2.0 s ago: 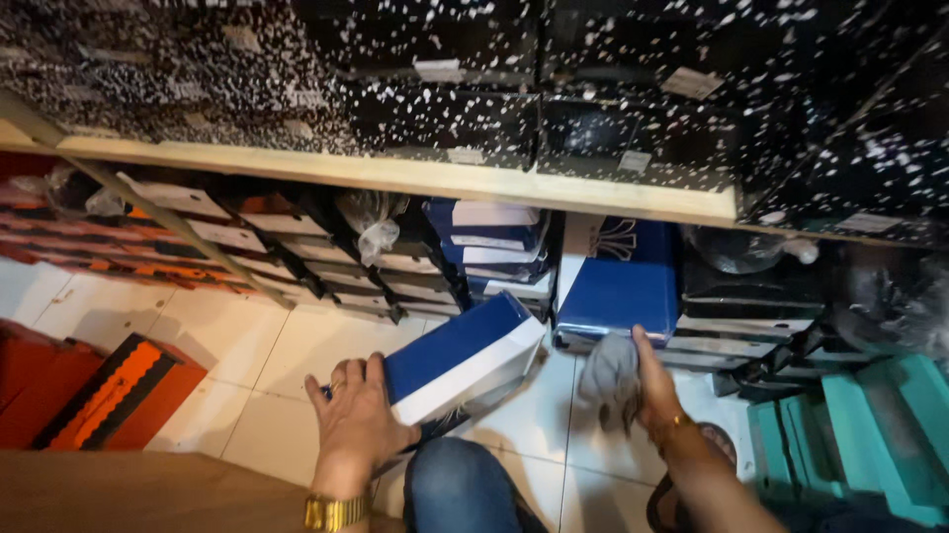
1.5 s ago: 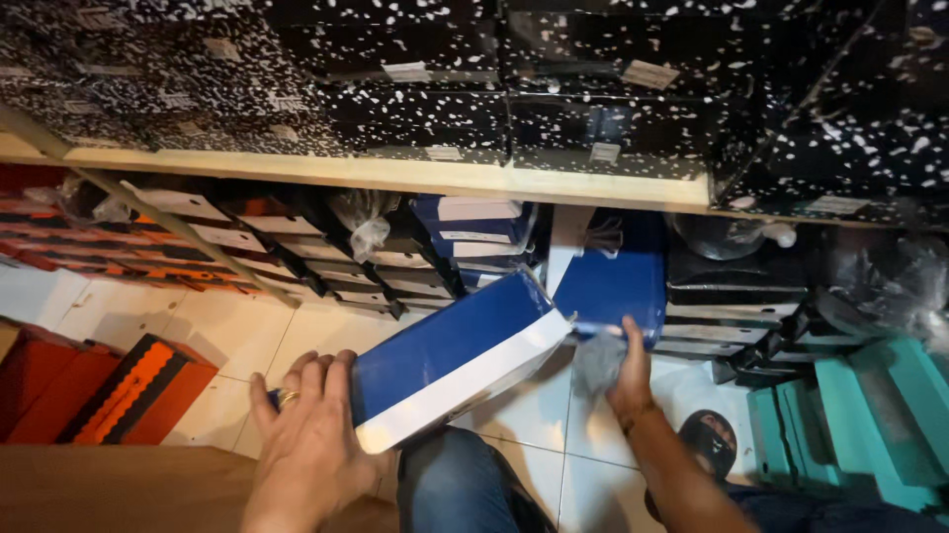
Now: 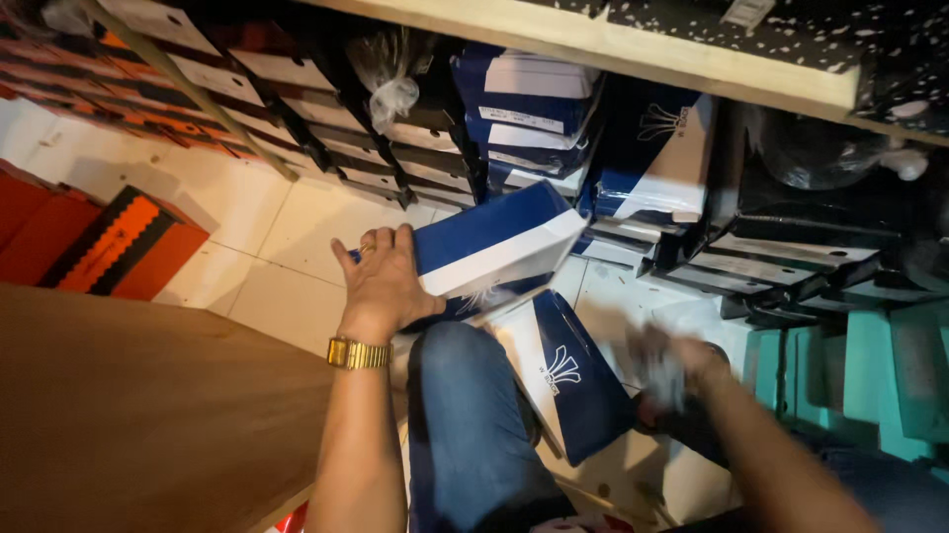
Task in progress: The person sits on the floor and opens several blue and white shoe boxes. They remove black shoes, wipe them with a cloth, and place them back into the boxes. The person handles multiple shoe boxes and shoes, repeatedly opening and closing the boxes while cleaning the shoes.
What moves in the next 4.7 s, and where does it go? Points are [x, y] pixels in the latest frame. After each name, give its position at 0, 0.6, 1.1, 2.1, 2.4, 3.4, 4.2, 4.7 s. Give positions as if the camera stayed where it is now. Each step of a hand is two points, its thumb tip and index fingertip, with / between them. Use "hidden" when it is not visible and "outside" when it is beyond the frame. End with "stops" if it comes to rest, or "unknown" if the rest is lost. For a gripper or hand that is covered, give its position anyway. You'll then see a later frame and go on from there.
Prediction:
blue and white shoe box: [486, 252] [465, 262] [458, 265] [455, 288] [452, 292] [449, 284] [464, 281] [455, 298]
blue and white shoe box: [657, 155] [650, 149] [649, 193] [587, 387] [571, 396] stops
blue and white shoe box: hidden hidden hidden [639, 171] [639, 171] [631, 199] [636, 246] [632, 240]
grey cloth: [652, 367] [640, 228] [622, 285] [667, 501] [657, 485] [638, 261] [662, 362] hidden
left hand: [449, 319]/[406, 241] [437, 338]/[394, 270] [433, 340]/[388, 277] [426, 341]/[380, 307] [428, 342]/[386, 314] [426, 348]/[382, 299] [432, 334]/[398, 313] [423, 345]/[381, 316]
right hand: [645, 358]/[651, 367] [664, 180]/[622, 212] [656, 243]/[621, 267] outside/[657, 439] [638, 455]/[647, 462] [657, 225]/[653, 249] [666, 327]/[659, 326] unknown

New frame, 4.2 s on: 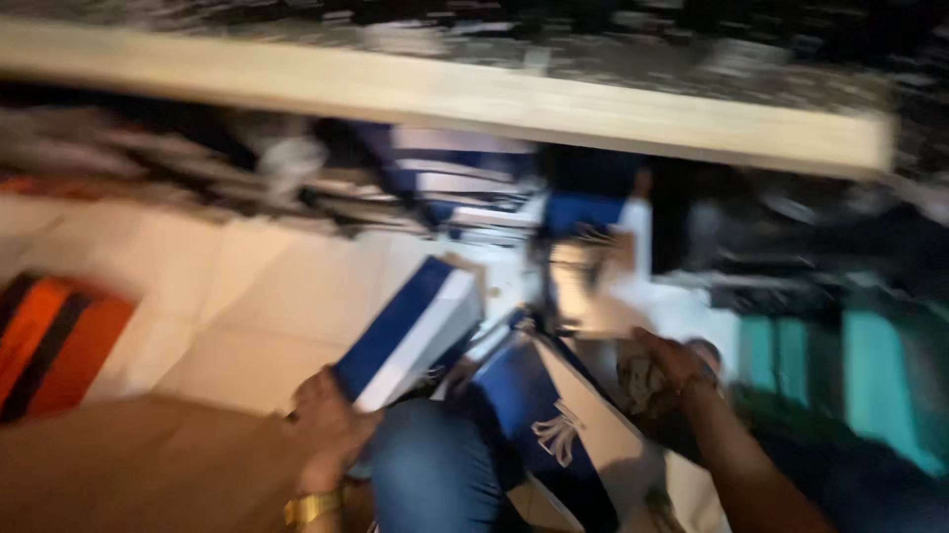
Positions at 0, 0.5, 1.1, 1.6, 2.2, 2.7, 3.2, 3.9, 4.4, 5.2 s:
blue and white shoe box: [412, 338] [406, 356] [391, 350] [382, 338] [378, 339] [374, 342] [373, 348] [380, 348] [378, 339] [381, 336]
blue and white shoe box: [596, 266] [590, 263] [590, 263] [590, 246] [595, 243] [612, 322] [568, 432] stops
left hand: [385, 412]/[343, 391] [378, 422]/[326, 395] [390, 461]/[295, 416] [399, 461]/[293, 421] [391, 458]/[290, 420] [386, 463]/[289, 425] [380, 468]/[288, 434] [392, 469]/[293, 433] stops

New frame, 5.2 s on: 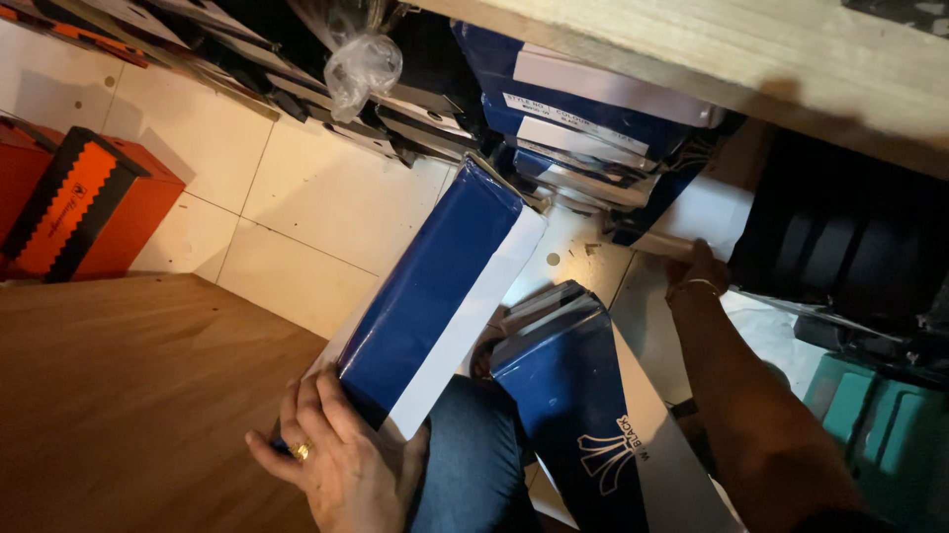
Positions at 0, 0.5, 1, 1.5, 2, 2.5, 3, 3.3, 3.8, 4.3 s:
blue and white shoe box: [437, 296] [439, 297] [438, 299] [432, 298] [425, 304] [406, 318] [400, 329] [403, 330] [419, 322] [508, 521]
blue and white shoe box: [694, 192] [698, 189] [682, 208] [678, 241] [698, 292] [713, 382] [679, 349] [690, 451] outside outside
left hand: [424, 437]/[321, 383] [424, 438]/[320, 380] [425, 442]/[318, 384] [423, 434]/[317, 381] [423, 441]/[316, 388] [418, 448]/[305, 403] [412, 452]/[297, 417] [415, 448]/[299, 411] [405, 444]/[305, 407] outside
right hand: [702, 239]/[703, 252] [672, 257]/[680, 252] [663, 264]/[676, 268] [670, 305]/[675, 331] [735, 307]/[739, 335] [800, 370]/[795, 380] [787, 286]/[780, 294] [843, 396]/[828, 356] outside outside

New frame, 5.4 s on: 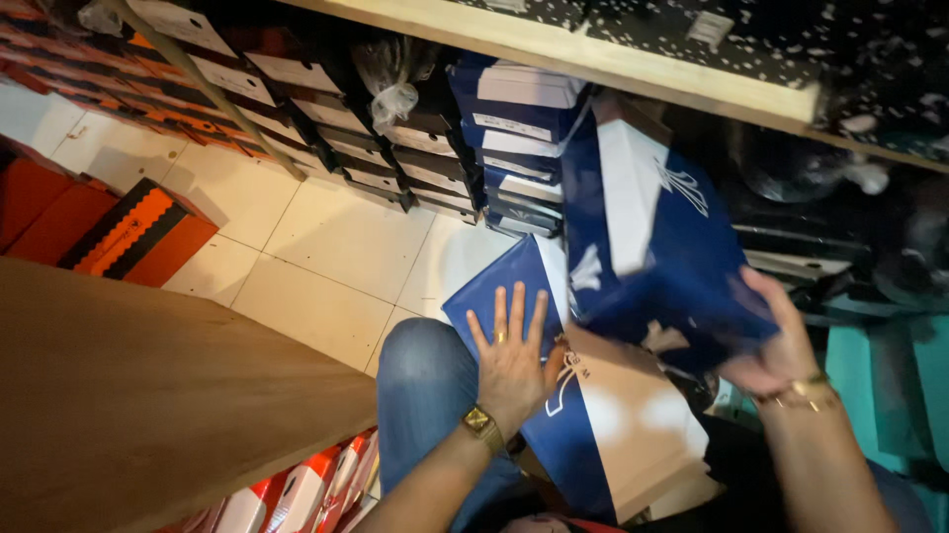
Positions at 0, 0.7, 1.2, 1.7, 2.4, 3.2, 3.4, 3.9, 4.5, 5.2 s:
blue and white shoe box: [652, 244] [625, 232] [606, 235] [600, 216] [604, 223] stops
blue and white shoe box: [586, 388] [560, 359] [549, 344] [545, 340] [551, 369] [514, 427] [482, 498] [486, 468] [444, 477] [444, 477]
black leather shoe: hidden hidden hidden hidden hidden [577, 503] [577, 503] [578, 436] outside outside
white tissue paper: hidden hidden hidden hidden hidden [617, 364] [689, 373] stops
white tissue paper: hidden hidden hidden hidden hidden [497, 509] outside stops
left hand: [566, 351]/[546, 298] [555, 354]/[531, 302] [555, 354]/[531, 303] [558, 357]/[532, 304] [533, 323]/[514, 275] [478, 454]/[476, 415] outside/[539, 507] outside outside/[572, 435] outside/[583, 484]
right hand: [746, 283]/[713, 278] [671, 236]/[649, 242] [644, 231]/[633, 248] [639, 227]/[608, 238] [618, 426]/[611, 354] [678, 342]/[698, 304] [853, 339]/[890, 333] [624, 401]/[636, 390] [635, 492]/[626, 492] outside

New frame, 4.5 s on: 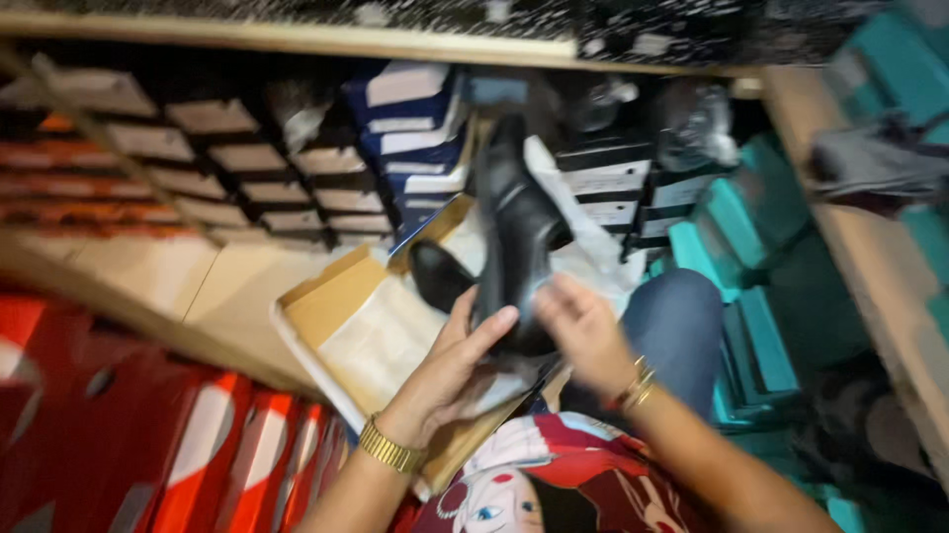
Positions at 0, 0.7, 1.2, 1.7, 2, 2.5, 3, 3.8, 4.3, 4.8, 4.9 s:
grey cloth: [875, 160] [813, 141] [465, 221] [471, 276] [574, 86] [533, 172] [452, 311] [534, 237] [529, 325] [642, 189] [640, 213]
black leather shoe: [516, 237] [458, 266] [480, 369] [515, 219] [518, 327] [462, 314] [326, 229] [358, 202] [336, 221] [359, 240] [386, 246]
white tissue paper: [586, 237] [586, 237] [586, 237] [586, 237] [586, 237] hidden hidden hidden hidden [557, 232] [540, 227]
left hand: [521, 323]/[491, 290] [529, 338]/[495, 276] [548, 375]/[496, 296] [540, 366]/[516, 300] [537, 389]/[516, 298] [463, 297]/[474, 266] [359, 251]/[307, 212] [307, 219]/[335, 191] [306, 236]/[299, 221] [333, 238]/[331, 222] [368, 230]/[355, 228]
right hand: [546, 304]/[542, 314] [792, 164]/[819, 138] [501, 282]/[484, 196] [509, 316]/[486, 265] [605, 108]/[594, 87] [541, 211]/[539, 203] [488, 367]/[471, 291] [525, 309]/[538, 272] [537, 334]/[521, 262] [655, 173]/[639, 174] [656, 204]/[650, 201]

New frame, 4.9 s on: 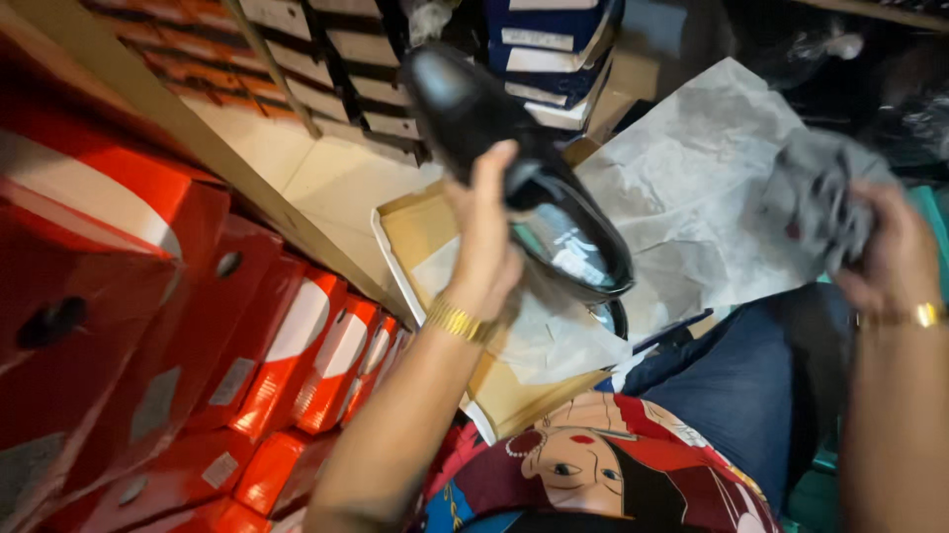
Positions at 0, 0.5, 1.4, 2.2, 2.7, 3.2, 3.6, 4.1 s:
grey cloth: [823, 204] [689, 339] [751, 357] [713, 338] [739, 261] [671, 105] [719, 60] [669, 217]
black leather shoe: [516, 175] [616, 206] [667, 245] [629, 243] [535, 205] [535, 205] [535, 205] hidden
black leather shoe: [608, 315] [608, 315] [578, 265] [482, 211] [503, 227] [588, 257] [601, 263] [582, 148]
white tissue paper: [690, 192] [712, 186] stops
left hand: [507, 152]/[484, 146] [633, 180]/[545, 200] [561, 257]/[543, 210] [462, 204]/[459, 198] [508, 211]/[532, 218] [615, 226]/[620, 196] [612, 258]/[617, 202] [520, 128]/[579, 100]
right hand: [851, 197]/[842, 191] [682, 343]/[698, 290] [739, 350]/[742, 339] [698, 332]/[706, 320] [725, 271]/[734, 233] [663, 176]/[690, 89] [717, 132]/[723, 55] [676, 153]/[649, 152]

